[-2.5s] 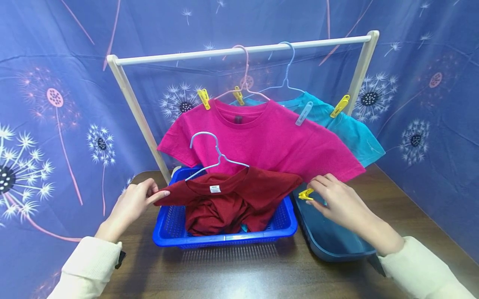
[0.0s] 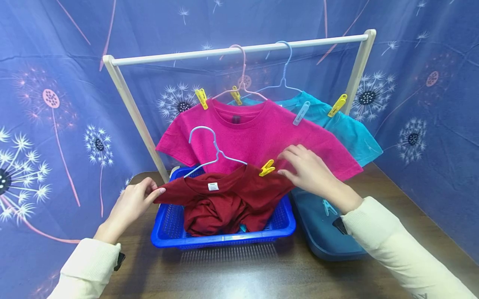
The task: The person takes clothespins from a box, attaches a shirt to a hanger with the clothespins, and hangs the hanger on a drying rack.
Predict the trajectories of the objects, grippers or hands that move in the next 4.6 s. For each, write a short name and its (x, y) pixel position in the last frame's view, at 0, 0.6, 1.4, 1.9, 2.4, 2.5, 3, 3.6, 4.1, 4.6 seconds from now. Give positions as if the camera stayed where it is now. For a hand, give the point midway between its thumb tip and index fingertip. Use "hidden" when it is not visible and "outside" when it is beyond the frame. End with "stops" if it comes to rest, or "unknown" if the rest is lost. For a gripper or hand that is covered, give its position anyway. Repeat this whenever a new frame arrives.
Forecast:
right hand: (284, 168) (310, 182) (333, 203) (334, 208) (334, 210) (334, 211) (336, 215) (336, 216) (334, 208) (333, 209)

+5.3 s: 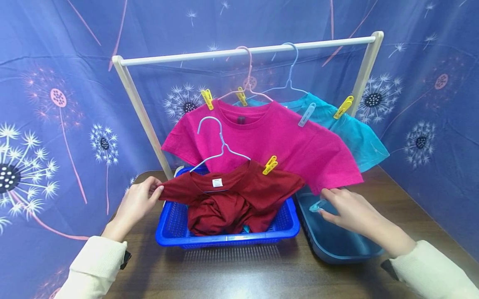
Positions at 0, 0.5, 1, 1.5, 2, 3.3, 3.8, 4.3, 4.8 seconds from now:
dark red t-shirt: (231, 195) (230, 195) (231, 195) (231, 195) (229, 198) (214, 202) (209, 203) (207, 203) (212, 204)
light blue clothespin: (317, 206) (303, 199) (284, 191) (254, 182) (221, 177) hidden hidden hidden hidden
right hand: (328, 210) (312, 200) (294, 196) (262, 184) (229, 173) (181, 164) (178, 165) (178, 168) (181, 169)

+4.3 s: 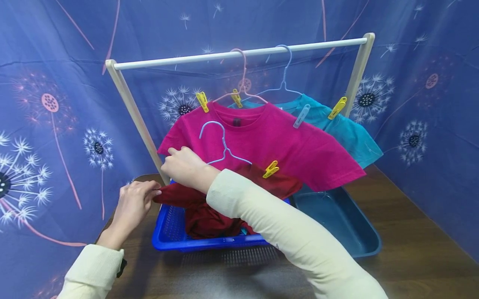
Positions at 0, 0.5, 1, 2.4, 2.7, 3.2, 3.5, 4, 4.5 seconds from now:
dark red t-shirt: (204, 206) (209, 207) (224, 202) (229, 199) (228, 199) (228, 199) (228, 199) (226, 195) (223, 182)
light blue wire hanger: (226, 150) (225, 150) (225, 149) (224, 149) (224, 149) (224, 149) (225, 152) (220, 144) (212, 116)
yellow clothespin: (271, 169) (270, 169) (270, 168) (270, 168) (270, 168) (270, 168) (271, 171) (270, 168) (266, 146)
light blue clothespin: hidden hidden (181, 175) (181, 174) (181, 174) (182, 174) (181, 175) (174, 167) (164, 145)
left hand: (161, 191) (162, 192) (163, 192) (163, 191) (163, 191) (164, 191) (163, 191) (156, 181) (147, 160)
right hand: (173, 172) (177, 173) (189, 170) (283, 168) (288, 175) (292, 179) (291, 181) (290, 179) (290, 160)

